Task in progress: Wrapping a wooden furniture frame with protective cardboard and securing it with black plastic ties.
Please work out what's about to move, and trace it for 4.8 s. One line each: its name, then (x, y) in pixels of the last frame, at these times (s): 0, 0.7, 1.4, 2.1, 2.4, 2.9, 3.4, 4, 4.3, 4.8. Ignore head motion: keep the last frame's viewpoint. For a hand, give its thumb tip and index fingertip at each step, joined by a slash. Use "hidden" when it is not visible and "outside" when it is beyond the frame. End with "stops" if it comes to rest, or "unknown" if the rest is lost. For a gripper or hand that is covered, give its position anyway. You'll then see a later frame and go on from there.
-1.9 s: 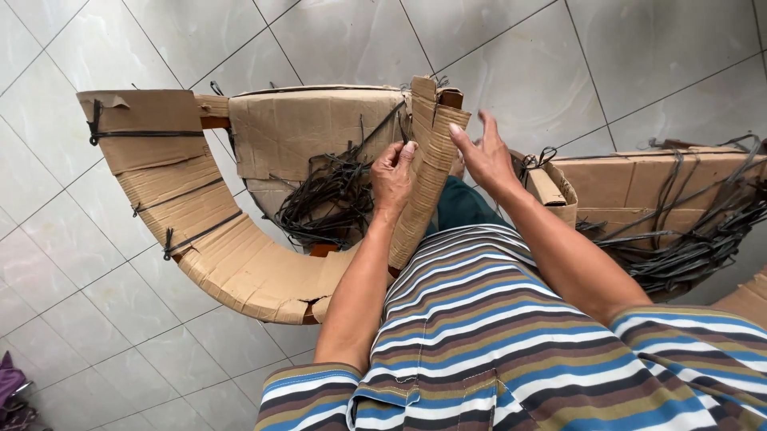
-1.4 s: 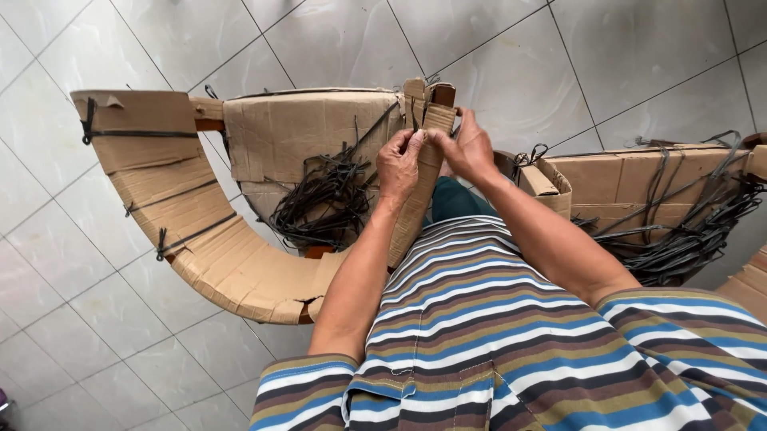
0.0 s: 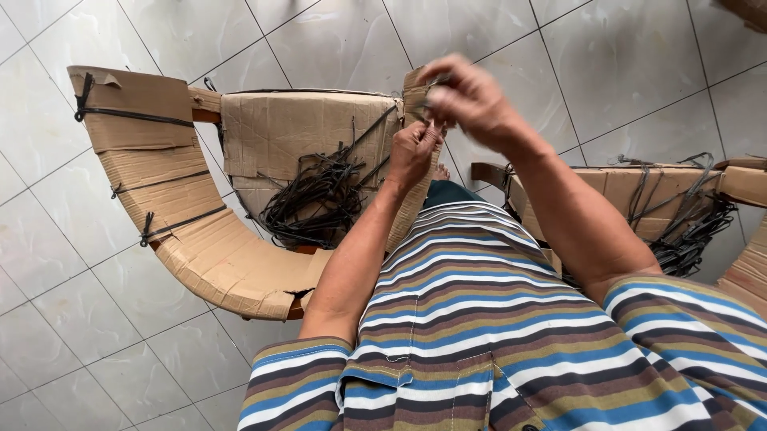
black plastic tie: (425, 116) (431, 123) (428, 109) (433, 125) (433, 121) (430, 127) (429, 126) (437, 132) (434, 122) (435, 131)
left hand: (436, 121)/(442, 140) (433, 112)/(428, 132) (428, 107)/(422, 112) (435, 134)/(432, 135) (429, 122)/(428, 131) (390, 144)/(389, 155) (405, 133)/(415, 157) (422, 105)/(427, 107) (446, 121)/(447, 122) (432, 119)/(437, 115)
right hand: (429, 96)/(419, 74) (449, 120)/(450, 120) (434, 122)/(439, 111) (440, 120)/(442, 124) (444, 119)/(455, 124) (474, 116)/(482, 129) (474, 115)/(478, 133) (474, 123)/(478, 140) (438, 116)/(451, 116) (449, 136)/(445, 131)

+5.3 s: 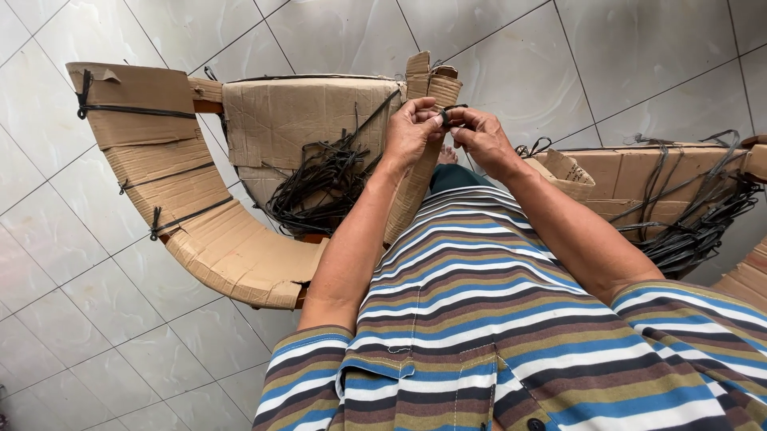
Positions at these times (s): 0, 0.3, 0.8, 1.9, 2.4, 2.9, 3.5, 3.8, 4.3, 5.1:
black plastic tie: (445, 117) (440, 119) (441, 113) (442, 110) (441, 111) (431, 109) stops
black plastic tie: hidden hidden hidden hidden hidden hidden (348, 130) (354, 131) (303, 133) (285, 278)
left hand: (442, 119)/(433, 99) (435, 124)/(426, 99) (419, 129)/(414, 111) (342, 233)/(339, 228) (336, 245)/(333, 239) (329, 258)/(324, 253) (318, 258)/(314, 253) (313, 255)/(309, 249) (316, 260)/(313, 254) (276, 291)/(288, 282)
right hand: (453, 130)/(440, 117) (441, 107)/(447, 108) (470, 86)/(464, 91) (477, 86)/(465, 86) (493, 86)/(494, 96) (506, 106)/(501, 94) (359, 120)/(359, 126) (353, 116)/(364, 121) (313, 110)/(314, 110) (291, 292)/(289, 286)

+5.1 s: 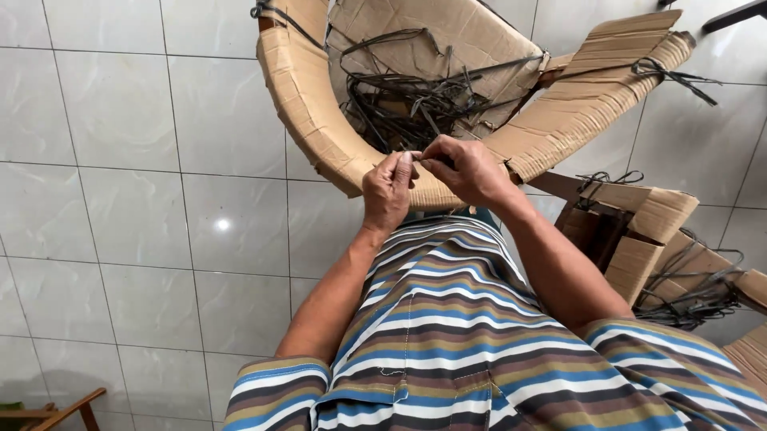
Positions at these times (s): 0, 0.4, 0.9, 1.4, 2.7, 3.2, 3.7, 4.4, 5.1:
black plastic tie: (423, 146) (407, 158) (386, 119) (419, 111) (516, 88) (418, 133) (362, 158) (357, 138) (318, 159)
left hand: (406, 155)/(419, 154) (386, 143)/(394, 147) (276, 127)/(290, 146) (219, 133)/(232, 157) (289, 159)/(303, 165) (330, 162)/(322, 154) (361, 158)/(366, 160) (294, 210)/(300, 218) (319, 158)/(324, 157)
right hand: (425, 165)/(424, 158) (419, 159)/(416, 154) (489, 100)/(486, 102) (617, 59)/(618, 82) (419, 66)/(418, 68) (363, 132)/(363, 134) (361, 139)/(365, 145) (372, 138)/(377, 146) (322, 169)/(327, 167)

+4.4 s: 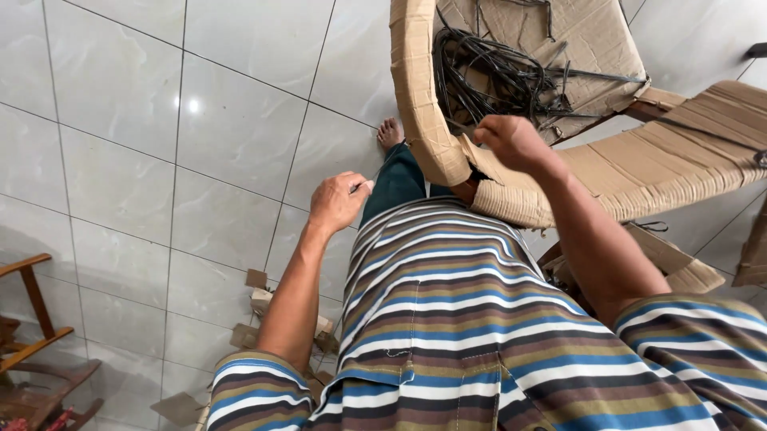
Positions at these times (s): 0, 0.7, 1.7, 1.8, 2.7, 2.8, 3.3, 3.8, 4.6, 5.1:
black plastic tie: (461, 129) (427, 151) (408, 153) (408, 152) (413, 148) (420, 147) (450, 138) (434, 139) (419, 156) (427, 142)
left hand: (368, 186)/(369, 193) (429, 150)/(433, 149) (426, 147)/(431, 149) (428, 147)/(434, 151) (413, 149)/(410, 156) (421, 153)/(415, 156) (430, 141)/(428, 141) (428, 133)/(429, 141) (402, 121)/(404, 115) (420, 150)/(415, 155)
right hand: (476, 134)/(475, 142) (429, 164)/(436, 164) (426, 132)/(420, 135) (427, 132)/(424, 136) (427, 133)/(422, 143) (440, 132)/(434, 143) (495, 118)/(491, 129) (430, 148)/(429, 119) (430, 147)/(427, 143) (435, 141)/(439, 133)

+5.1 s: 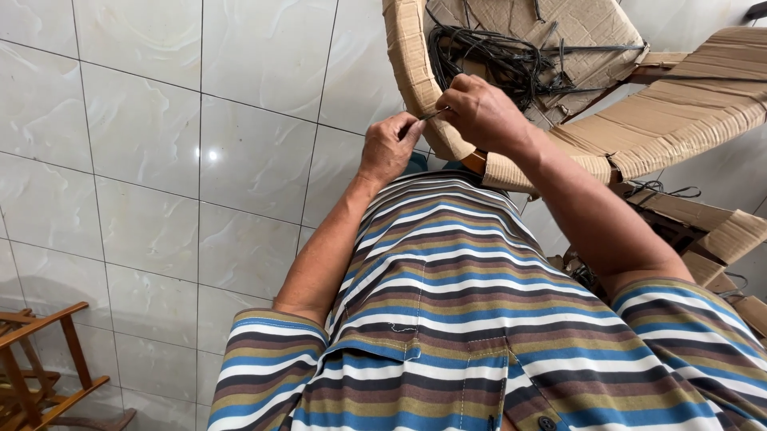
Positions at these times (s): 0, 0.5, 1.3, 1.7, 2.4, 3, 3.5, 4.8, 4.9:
black plastic tie: (430, 116) (436, 115) (437, 101) (431, 102) (429, 107) (425, 111) (428, 115) (431, 106) (432, 106)
left hand: (424, 123)/(420, 131) (402, 131)/(402, 141) (441, 104)/(441, 105) (441, 104)/(440, 104) (430, 116)/(417, 89) (426, 120)/(414, 101) (423, 115)/(419, 116) (428, 115)/(420, 121) (424, 118)/(416, 124)
right hand: (438, 114)/(440, 107) (477, 89)/(486, 98) (443, 100)/(448, 102) (442, 95)/(435, 94) (433, 105)/(439, 102) (429, 117)/(427, 110) (434, 112)/(431, 117) (436, 102)/(438, 108) (443, 98)/(448, 104)

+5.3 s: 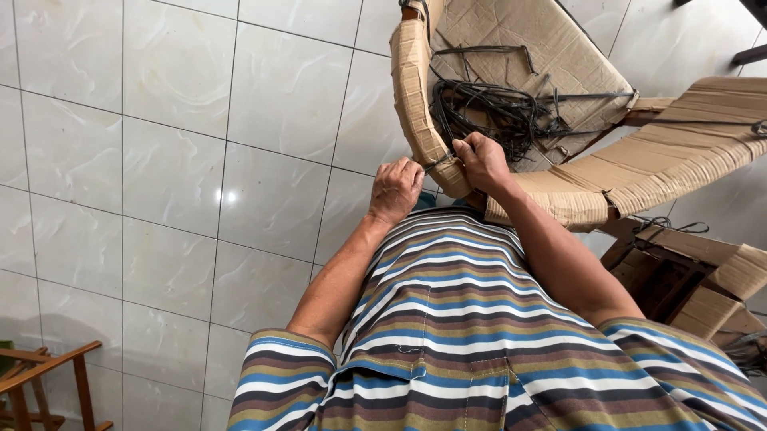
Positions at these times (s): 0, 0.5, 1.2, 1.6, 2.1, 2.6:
black plastic tie: (483, 49) (483, 49) (483, 49) (499, 55) (518, 63) (505, 22)
left hand: (423, 173)/(418, 174) (424, 126)/(390, 107) (419, 117)/(388, 100) (414, 114)/(386, 104) (420, 97)/(392, 92) (421, 98)/(392, 93)
right hand: (453, 142)/(459, 152) (500, 173)/(499, 170) (493, 179)/(495, 179) (502, 154)/(498, 155) (523, 60)/(535, 64) (531, 40)/(537, 37)

